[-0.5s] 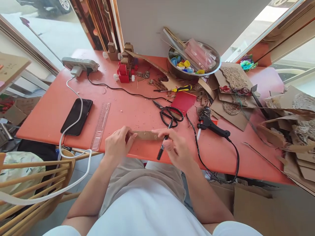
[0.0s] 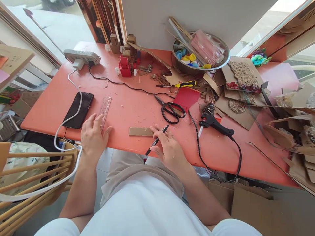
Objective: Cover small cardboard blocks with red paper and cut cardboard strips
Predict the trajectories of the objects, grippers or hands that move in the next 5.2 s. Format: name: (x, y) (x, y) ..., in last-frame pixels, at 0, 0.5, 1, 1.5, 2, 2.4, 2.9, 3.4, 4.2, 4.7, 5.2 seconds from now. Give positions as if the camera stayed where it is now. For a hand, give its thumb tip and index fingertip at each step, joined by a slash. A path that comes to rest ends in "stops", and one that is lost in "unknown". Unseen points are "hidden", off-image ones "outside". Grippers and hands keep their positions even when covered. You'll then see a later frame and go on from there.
black marker pen: (157, 140) (158, 143) (168, 155) (171, 137) (170, 139) (175, 141) (183, 142) (173, 141) (166, 148) (170, 128) (162, 128)
clear plastic ruler: (102, 118) (103, 120) (169, 142) (164, 137) (163, 137) (165, 133) (172, 131) (166, 130) (163, 133) (156, 133) (153, 133)
left hand: (107, 123)/(105, 116) (104, 127)/(98, 118) (159, 151)/(154, 159) (137, 126)/(140, 126) (92, 99)/(98, 113) (139, 136)/(148, 130) (129, 130)/(133, 129) (154, 149)/(152, 147) (154, 154)/(152, 153) (139, 147)/(143, 153) (141, 149)/(147, 136)
right hand: (146, 145)/(145, 136) (148, 149)/(148, 138) (167, 148)/(164, 145) (161, 133)/(163, 135) (160, 134)/(162, 135) (169, 128)/(168, 130) (176, 128)/(177, 131) (168, 127)/(164, 125) (164, 139)/(152, 133) (159, 136)/(154, 133) (153, 135)/(148, 134)

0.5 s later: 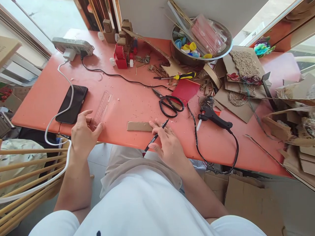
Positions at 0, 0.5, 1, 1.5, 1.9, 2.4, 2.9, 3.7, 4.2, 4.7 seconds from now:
black marker pen: (156, 137) (166, 148) (169, 131) (168, 133) (173, 135) (182, 135) (170, 134) (163, 142) (168, 122) (160, 121)
clear plastic ruler: (99, 114) (167, 135) (162, 130) (161, 131) (163, 126) (170, 124) (164, 124) (161, 127) (153, 127) (151, 127)
left hand: (100, 122)/(94, 113) (157, 145)/(152, 153) (135, 121)/(137, 121) (86, 92)/(92, 107) (137, 130)/(146, 124) (126, 124)/(131, 124) (152, 143)/(150, 141) (151, 148)/(149, 147) (136, 142)/(141, 147) (139, 143)/(144, 130)
right hand: (145, 143)/(145, 132) (165, 141)/(162, 139) (159, 127)/(161, 129) (158, 127)/(160, 129) (167, 121)/(166, 124) (174, 122)/(176, 124) (165, 120)/(161, 119) (161, 133)/(150, 127) (157, 130)/(152, 127) (151, 129)/(145, 128)

